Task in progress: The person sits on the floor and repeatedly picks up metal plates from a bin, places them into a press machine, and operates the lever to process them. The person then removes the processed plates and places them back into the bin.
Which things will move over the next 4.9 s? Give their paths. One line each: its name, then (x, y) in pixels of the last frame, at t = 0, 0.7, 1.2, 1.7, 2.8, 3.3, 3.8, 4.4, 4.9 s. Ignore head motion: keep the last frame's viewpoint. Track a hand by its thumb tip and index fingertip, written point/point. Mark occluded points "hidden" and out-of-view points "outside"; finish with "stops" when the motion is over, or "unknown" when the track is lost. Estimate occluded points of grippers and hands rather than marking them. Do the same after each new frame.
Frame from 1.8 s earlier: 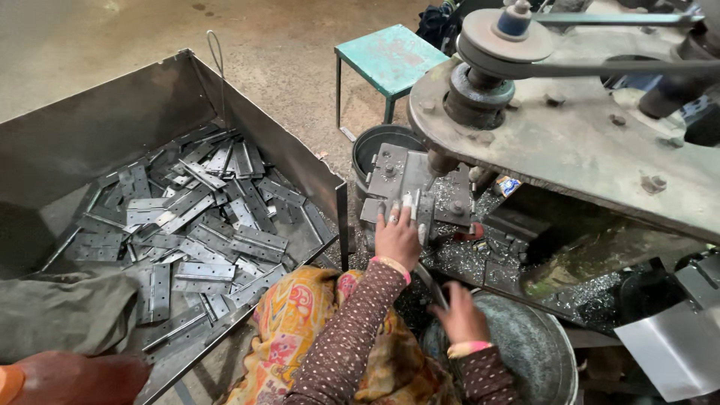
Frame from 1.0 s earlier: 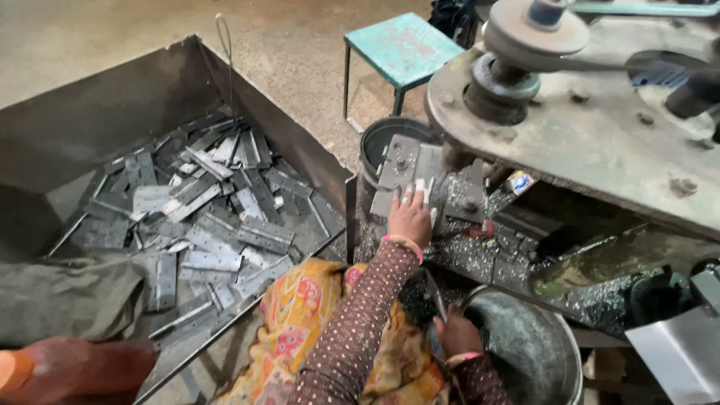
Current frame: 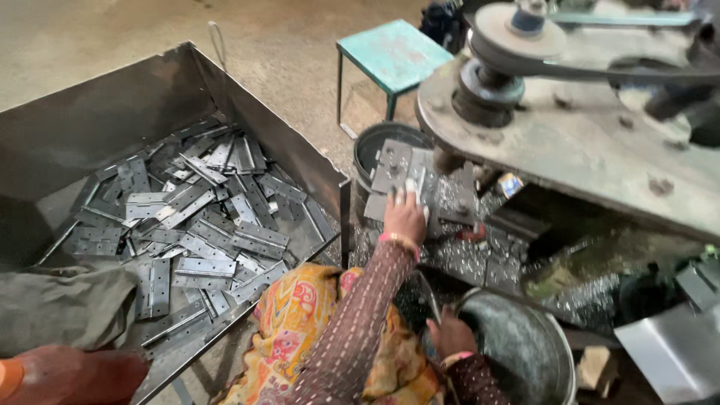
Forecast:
metal press lever: (431, 299) (434, 286) (435, 277) (439, 292) (449, 284) (442, 285) (439, 277) (440, 277) (438, 285)
steel hinge plate: (415, 182) (418, 173) (417, 165) (423, 160) (425, 162) (425, 162) (425, 162) (425, 162) hidden
steel hinge plate: (260, 242) (260, 242) (260, 242) (260, 242) (270, 206) (418, 212) (422, 201) (421, 193) (422, 181)
left hand: (425, 210)/(418, 207) (419, 217)/(415, 209) (417, 199)/(415, 197) (410, 219)/(413, 204) (267, 222)/(268, 215) (408, 239)/(399, 227) (424, 231)/(419, 214) (420, 225)/(418, 212) (425, 211)/(418, 201)
right hand: (429, 319)/(448, 308) (429, 309)/(450, 301) (429, 304)/(451, 295) (434, 312)/(449, 312) (447, 307)/(469, 308) (435, 305)/(457, 302) (431, 300)/(456, 294) (436, 302)/(457, 296) (434, 305)/(457, 303)

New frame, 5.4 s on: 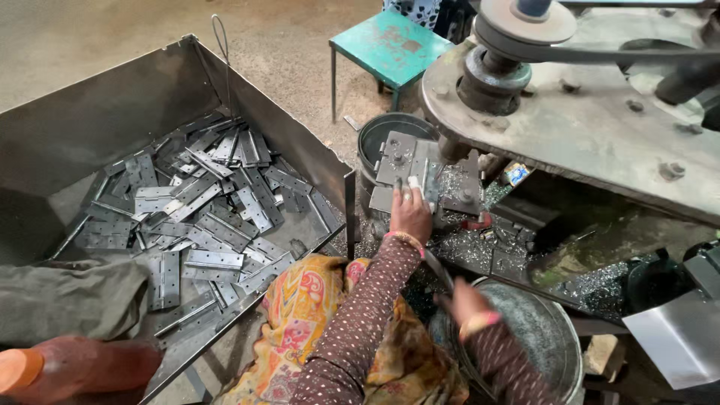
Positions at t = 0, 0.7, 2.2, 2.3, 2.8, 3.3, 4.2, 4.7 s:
metal press lever: (439, 271) (436, 291) (454, 268) (454, 268) (454, 268) (440, 273) stops
steel hinge plate: (420, 177) (425, 172) (405, 208) (418, 205) (424, 194) (424, 189) (428, 170) (426, 162)
left hand: (424, 207)/(416, 200) (431, 199)/(423, 195) (431, 221)/(430, 215) (425, 220)/(423, 207) (429, 216)/(421, 205) (425, 211)/(422, 195) (430, 205)/(425, 191) (423, 208)/(421, 199)
right hand: (437, 299)/(455, 298) (432, 314)/(453, 305) (475, 254)/(495, 246) (473, 255)/(493, 247) (455, 265)/(477, 255) (435, 301)/(455, 287) stops

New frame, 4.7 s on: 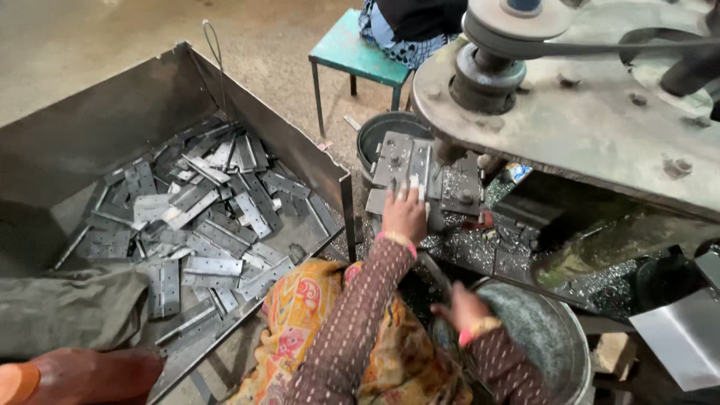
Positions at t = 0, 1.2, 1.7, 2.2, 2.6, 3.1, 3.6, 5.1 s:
metal press lever: (438, 275) (466, 279) (462, 283) (449, 286) (441, 280) (445, 274) (444, 274) (454, 281)
steel hinge plate: (223, 236) (226, 232) (257, 190) (415, 208) (420, 201) (425, 186) (427, 172) (433, 213)
left hand: (419, 212)/(418, 202) (242, 223)/(258, 215) (259, 207)/(258, 187) (430, 241)/(405, 225) (424, 222)/(421, 211) (428, 211)/(420, 199) (432, 196)/(428, 188) (438, 224)/(441, 212)
right hand: (434, 306)/(455, 293) (464, 304)/(481, 285) (460, 308)/(481, 307) (441, 308)/(463, 300) (438, 307)/(459, 300) (442, 300)/(465, 296) (439, 302)/(464, 295) (470, 268)/(495, 260)

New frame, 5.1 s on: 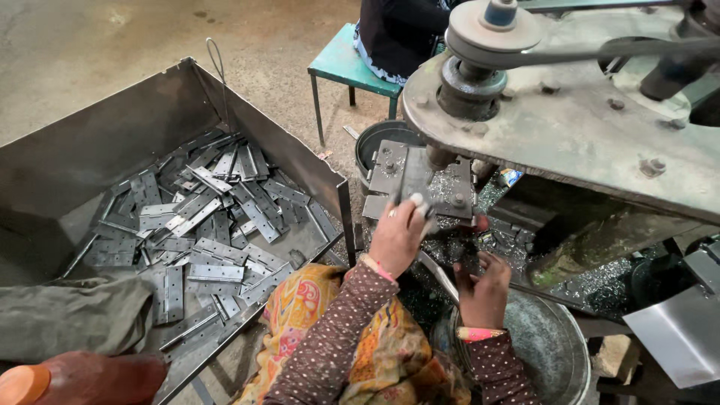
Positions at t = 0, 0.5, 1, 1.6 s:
metal press lever: (441, 277) (441, 277) (431, 282) (434, 291)
steel hinge plate: (414, 209) (391, 203) (411, 194) (412, 194)
left hand: (424, 222)/(427, 210) (411, 227)/(389, 207) (421, 217)/(411, 208) (409, 229)/(408, 224)
right hand: (457, 265)/(481, 257) (455, 272)/(478, 260) (432, 308)/(448, 291) (429, 313)/(444, 304)

